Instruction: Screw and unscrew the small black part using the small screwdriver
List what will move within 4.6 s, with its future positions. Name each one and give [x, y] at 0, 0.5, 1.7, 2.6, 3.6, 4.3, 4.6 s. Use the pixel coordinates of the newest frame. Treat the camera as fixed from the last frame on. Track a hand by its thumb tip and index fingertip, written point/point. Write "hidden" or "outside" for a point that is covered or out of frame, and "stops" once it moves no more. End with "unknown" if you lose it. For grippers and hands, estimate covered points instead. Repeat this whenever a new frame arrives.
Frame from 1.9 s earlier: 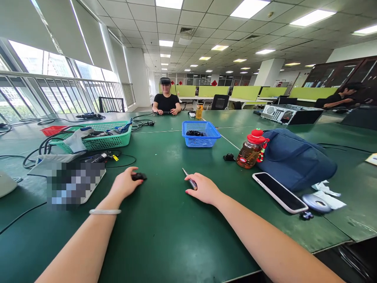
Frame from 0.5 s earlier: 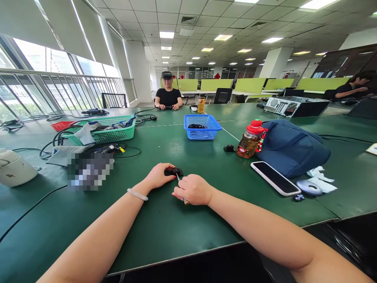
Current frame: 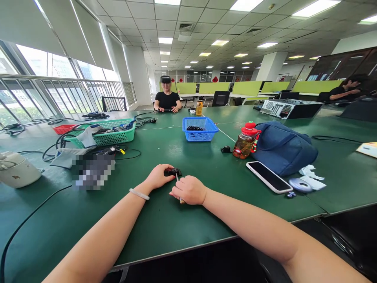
small screwdriver: [179, 189] [181, 186] hidden [201, 158] stops
left hand: [174, 176]/[175, 171] [174, 178]/[176, 172] [175, 172]/[177, 163] [176, 173]/[182, 165] [134, 166]/[132, 162] [130, 169]/[129, 160] [127, 168]/[130, 159]
right hand: [170, 194]/[179, 192] [171, 192]/[180, 190] [188, 164]/[194, 153] [184, 176]/[176, 168] [194, 168]/[190, 168] stops

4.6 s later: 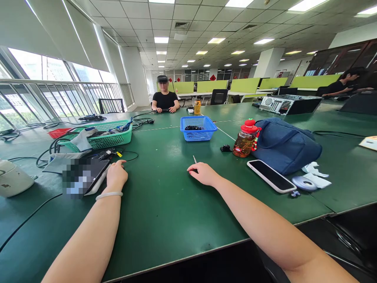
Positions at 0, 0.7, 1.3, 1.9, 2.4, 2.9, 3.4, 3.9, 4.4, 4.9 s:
left hand: [122, 172]/[126, 163] [127, 169]/[131, 164] [119, 159]/[121, 156] [114, 167]/[117, 159] [110, 162]/[114, 158] [118, 161]/[117, 156] [127, 164]/[125, 164] [125, 168]/[129, 161] stops

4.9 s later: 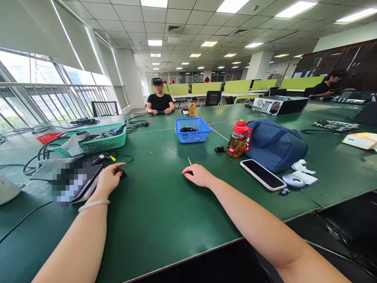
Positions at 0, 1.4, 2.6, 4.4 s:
left hand: [121, 172]/[125, 164] [121, 170]/[122, 161] [118, 176]/[124, 167] [117, 162]/[106, 172]

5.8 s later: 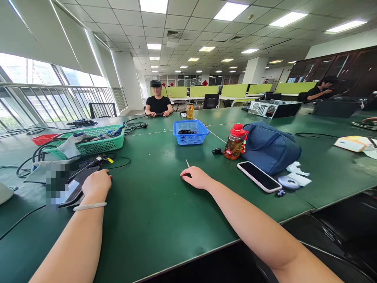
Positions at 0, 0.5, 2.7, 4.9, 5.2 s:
left hand: [109, 176]/[109, 171] [109, 174]/[109, 174] [109, 171]/[113, 169] [104, 183]/[103, 174] unknown

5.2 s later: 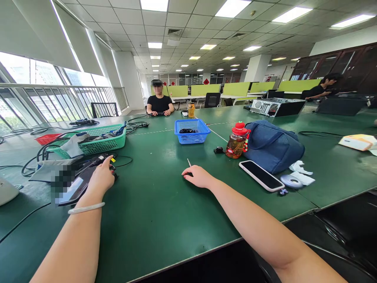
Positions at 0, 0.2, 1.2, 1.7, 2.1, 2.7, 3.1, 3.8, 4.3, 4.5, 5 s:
small screwdriver: [190, 164] [190, 164] [190, 164] [190, 164] [193, 166] [182, 168] [182, 166] [182, 165] [182, 163] [183, 159] [189, 163]
small black part: [114, 174] [114, 172] [115, 173] [113, 175] [152, 170] [172, 180] [174, 177] [174, 178] [173, 177] [170, 178] [169, 176]
right hand: [185, 176]/[182, 176] [185, 176]/[182, 176] [185, 176]/[182, 176] [185, 176]/[182, 176] [191, 173]/[192, 167] [186, 172]/[181, 168] [179, 173]/[179, 170] [184, 171]/[179, 170] [180, 169]/[178, 169] [182, 162]/[179, 163] [184, 161]/[188, 170]

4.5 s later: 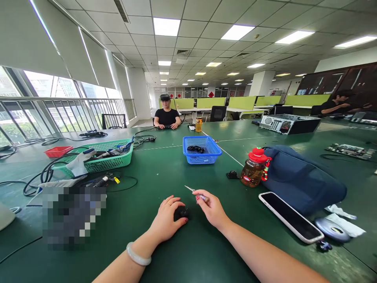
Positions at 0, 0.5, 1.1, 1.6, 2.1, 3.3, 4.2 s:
small screwdriver: [199, 195] [209, 207] [198, 230] [197, 229] [195, 226] [194, 230] [195, 233]
right hand: [197, 197]/[193, 196] [202, 201]/[205, 211] [189, 233]/[195, 234] [189, 234]/[195, 235] [186, 232]/[194, 235] [184, 235]/[193, 239] [186, 238]/[194, 240]

